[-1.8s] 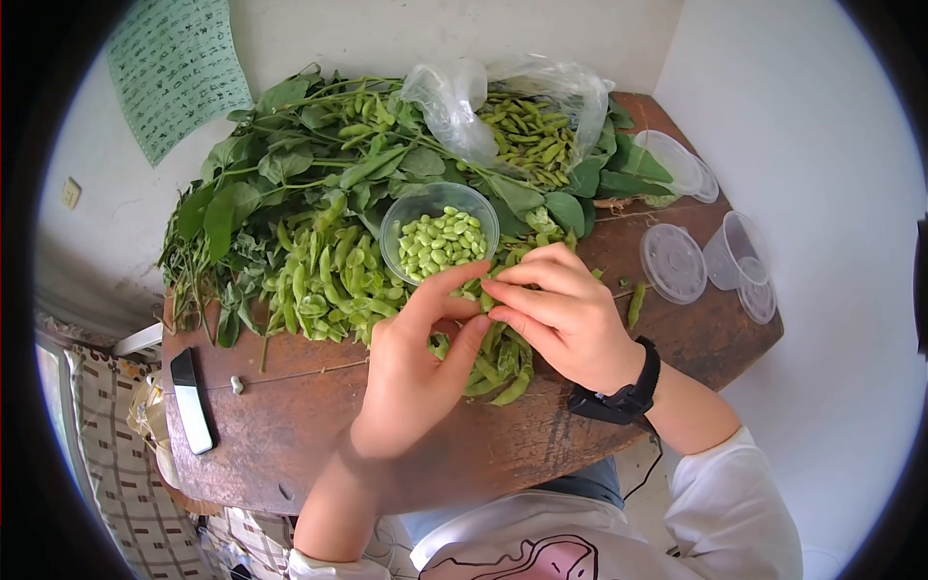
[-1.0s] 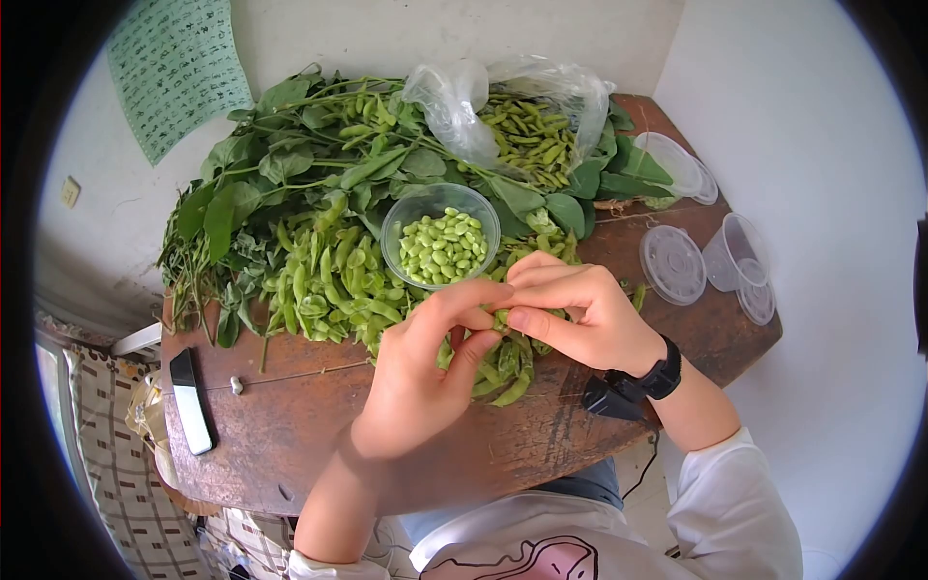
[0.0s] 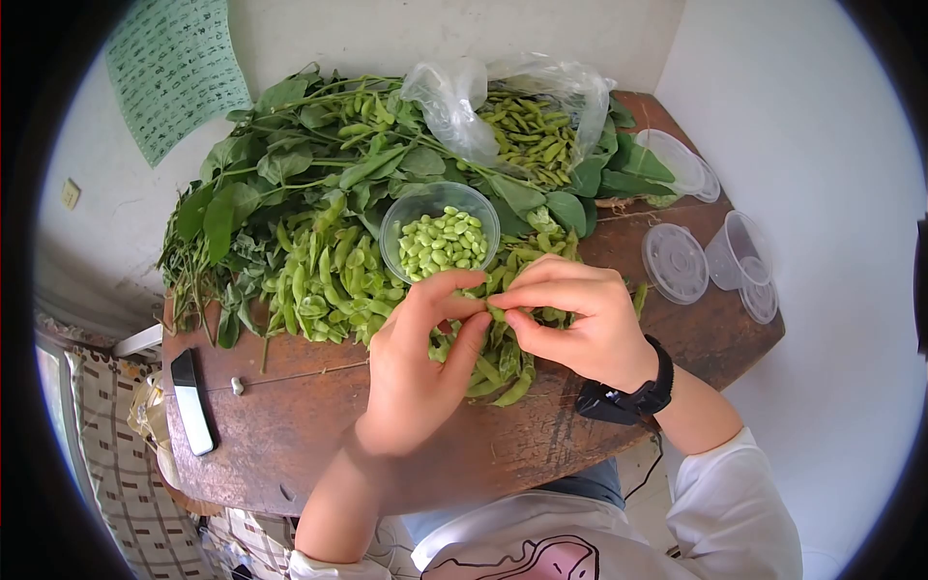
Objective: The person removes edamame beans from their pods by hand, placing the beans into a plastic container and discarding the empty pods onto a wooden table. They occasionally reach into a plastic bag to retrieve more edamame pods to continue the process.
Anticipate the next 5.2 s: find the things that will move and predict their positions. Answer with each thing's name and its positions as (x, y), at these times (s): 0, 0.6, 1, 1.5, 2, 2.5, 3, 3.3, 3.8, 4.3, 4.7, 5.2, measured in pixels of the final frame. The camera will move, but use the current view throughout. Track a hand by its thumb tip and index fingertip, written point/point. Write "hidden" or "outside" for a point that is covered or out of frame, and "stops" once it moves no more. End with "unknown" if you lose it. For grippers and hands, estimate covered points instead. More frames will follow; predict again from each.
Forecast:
green edamame pod: (493, 309) (497, 311) (493, 313) (491, 307) (492, 304) (492, 306) (498, 311) (510, 293) hidden hidden hidden hidden
green edamame pod: hidden hidden hidden hidden hidden hidden hidden hidden hidden hidden (540, 94) (474, 297)
left hand: (478, 317)/(473, 286) (485, 326)/(484, 285) (485, 328)/(475, 271) (483, 321)/(472, 269) (479, 311)/(456, 257) (485, 319)/(476, 296) (488, 327)/(488, 302) (461, 302)/(461, 279) (406, 268)/(392, 227) (366, 270)/(378, 234) (355, 275)/(373, 238) (463, 311)/(458, 281)
right hand: (514, 322)/(498, 298) (513, 320)/(507, 299) (512, 325)/(481, 278) (520, 319)/(493, 283) (513, 310)/(496, 287) (514, 311)/(501, 298) (507, 321)/(501, 306) (521, 305)/(512, 280) (532, 271)/(521, 261) (558, 120)/(556, 116) (563, 88)/(560, 92) (501, 308)/(486, 279)

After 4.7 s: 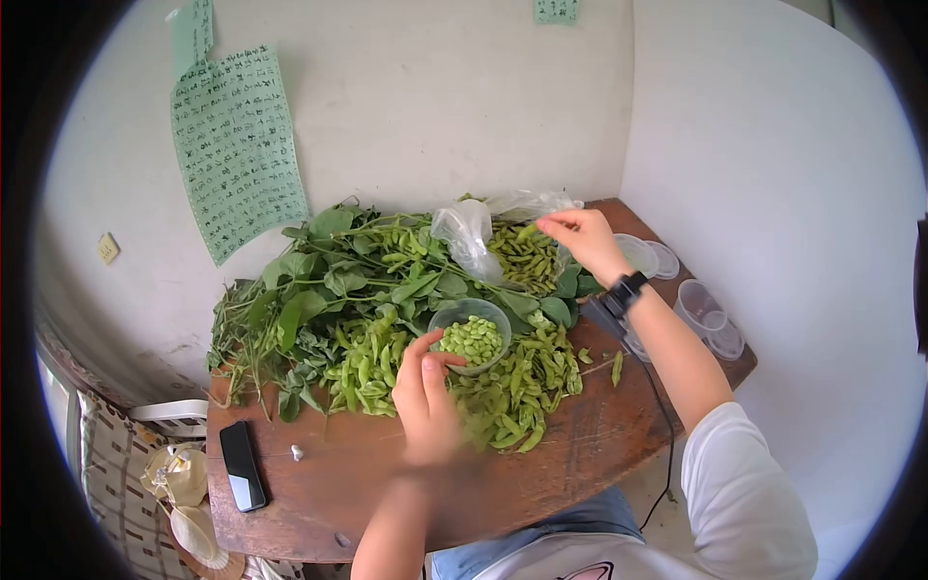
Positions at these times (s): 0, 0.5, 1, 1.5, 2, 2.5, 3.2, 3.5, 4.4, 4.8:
green edamame pod: (528, 231) (501, 365) (510, 371) (512, 364) (513, 363) (513, 372) (518, 381) (522, 386) (468, 347) (464, 346)
left hand: (430, 353)/(435, 333) (494, 376)/(490, 357) (494, 384)/(498, 366) (501, 376)/(495, 359) (500, 377)/(492, 360) (500, 383)/(497, 370) (499, 392)/(505, 381) (506, 394)/(509, 383) (465, 361)/(456, 350) (460, 363)/(457, 354)
right hand: (542, 225)/(541, 226) (518, 371)/(507, 354) (522, 375)/(514, 362) (526, 365)/(518, 354) (526, 365)/(518, 349) (522, 378)/(520, 369) (527, 375)/(533, 398) (527, 388)/(537, 413) (532, 413)/(536, 406) (534, 400)/(527, 396)

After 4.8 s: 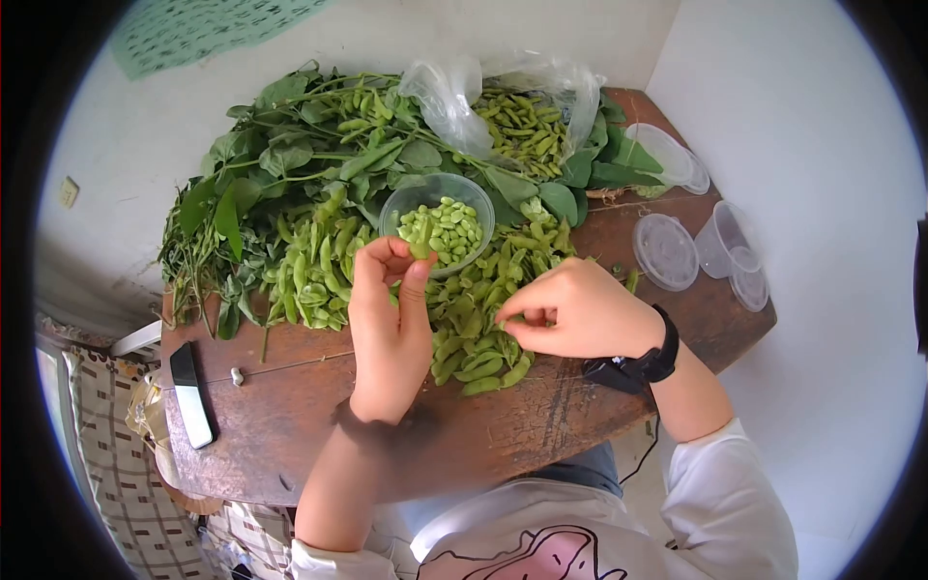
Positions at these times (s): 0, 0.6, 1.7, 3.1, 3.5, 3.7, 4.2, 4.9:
green edamame pod: (422, 241) (468, 269) (502, 253) (435, 269) (462, 291) (490, 276) (482, 285) (491, 321)
left hand: (414, 267)/(411, 252) (452, 294)/(443, 277) (438, 268)/(430, 260) (396, 276)/(392, 230) (430, 279)/(465, 265) (472, 295)/(472, 274) (475, 297)/(476, 287) (473, 315)/(493, 337)
right hand: (519, 327)/(510, 319) (481, 271)/(463, 248) (510, 269)/(497, 240) (479, 293)/(456, 253) (495, 296)/(478, 276) (498, 289)/(482, 249) (495, 290)/(485, 280) (506, 331)/(497, 315)

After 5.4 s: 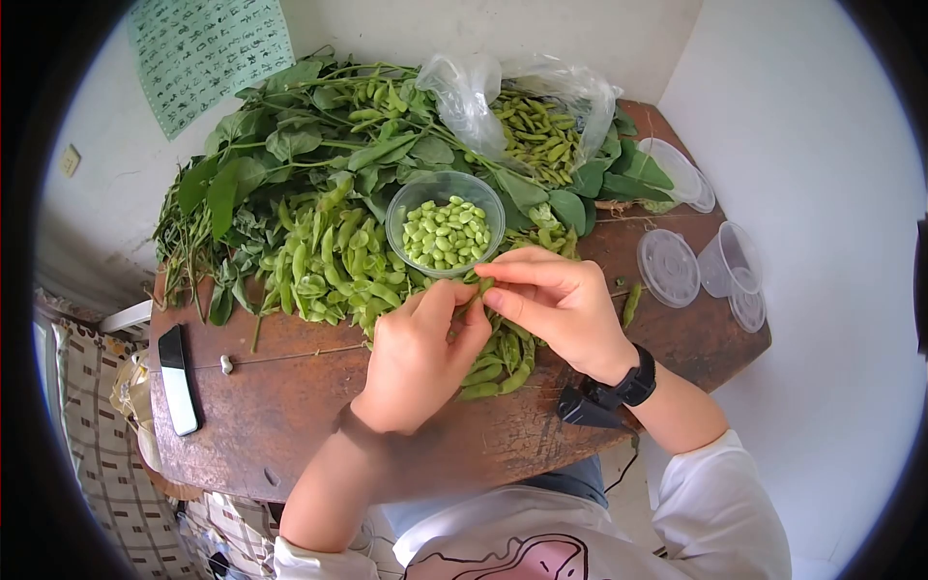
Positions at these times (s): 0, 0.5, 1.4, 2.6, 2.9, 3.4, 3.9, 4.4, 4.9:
green edamame pod: hidden hidden hidden hidden hidden hidden hidden (526, 113) (479, 278)
left hand: (475, 307)/(466, 300) (467, 296)/(473, 293) (477, 295)/(483, 291) (471, 283)/(473, 289) (478, 285)/(476, 295) (488, 303)/(473, 295) (488, 313)/(481, 294) (463, 287)/(458, 270) (467, 295)/(461, 261)
right hand: (494, 301)/(479, 271) (508, 284)/(489, 254) (504, 289)/(486, 265) (494, 307)/(496, 279) (495, 308)/(496, 282) (529, 229)/(530, 205) (547, 126)/(542, 123) (535, 108)/(529, 108) (502, 286)/(485, 264)

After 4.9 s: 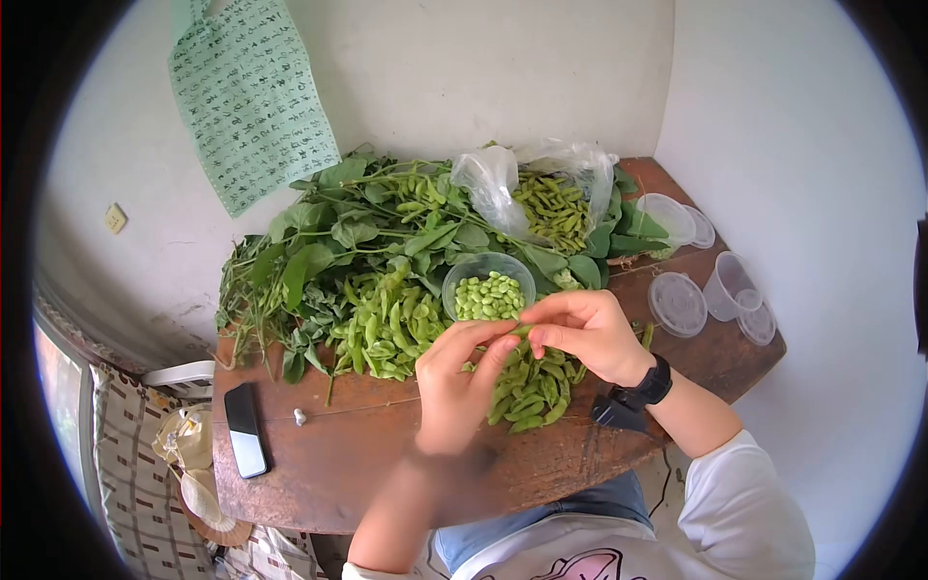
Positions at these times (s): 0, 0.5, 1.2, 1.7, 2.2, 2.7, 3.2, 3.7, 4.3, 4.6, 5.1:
green edamame pod: (519, 331) (528, 343) (537, 356) (532, 359) (528, 347) (523, 350) (526, 350) (528, 353) (529, 349) (526, 346) (522, 342)
left hand: (512, 344)/(506, 320) (518, 351)/(513, 339) (533, 361)/(521, 355) (520, 367)/(513, 360) (532, 359)/(525, 333) (519, 358)/(519, 330) (525, 362)/(526, 331) (526, 365)/(527, 330) (524, 363)/(516, 328) (521, 358)/(517, 340) (519, 356)/(516, 329)
right hand: (537, 334)/(523, 320) (542, 344)/(541, 338) (550, 357)/(556, 351) (550, 368)/(554, 357) (544, 353)/(549, 343) (543, 357)/(545, 347) (544, 345)/(544, 354) (544, 346)/(545, 357) (544, 343)/(548, 356) (538, 344)/(537, 349) (534, 347)/(531, 331)

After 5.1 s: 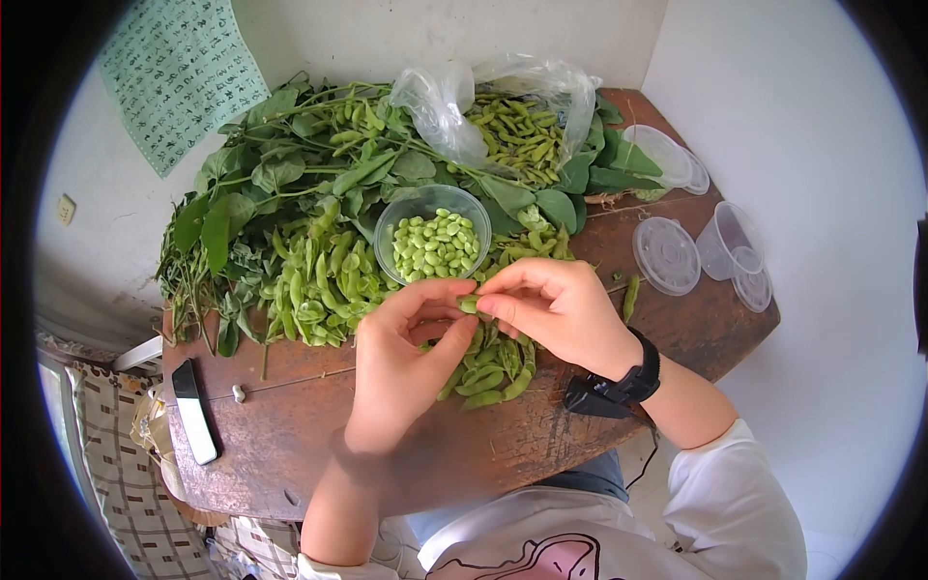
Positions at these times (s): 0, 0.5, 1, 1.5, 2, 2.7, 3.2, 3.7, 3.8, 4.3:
green edamame pod: hidden hidden hidden hidden hidden hidden hidden (483, 173) (462, 249) (476, 296)
left hand: (467, 322)/(463, 285) (470, 324)/(462, 296) (465, 325)/(460, 301) (465, 320)/(457, 302) (448, 299)/(447, 299) (415, 273)/(422, 263) (399, 276)/(409, 265) (409, 276)/(423, 264) (443, 289)/(435, 256) (463, 312)/(459, 286)
right hand: (487, 311)/(484, 288) (491, 310)/(476, 295) (489, 328)/(484, 304) (493, 324)/(479, 300) (490, 319)/(490, 297) (461, 262)/(437, 245) (517, 122)/(517, 119) (505, 171)/(498, 165) (496, 243)/(488, 231) (504, 295)/(489, 276)

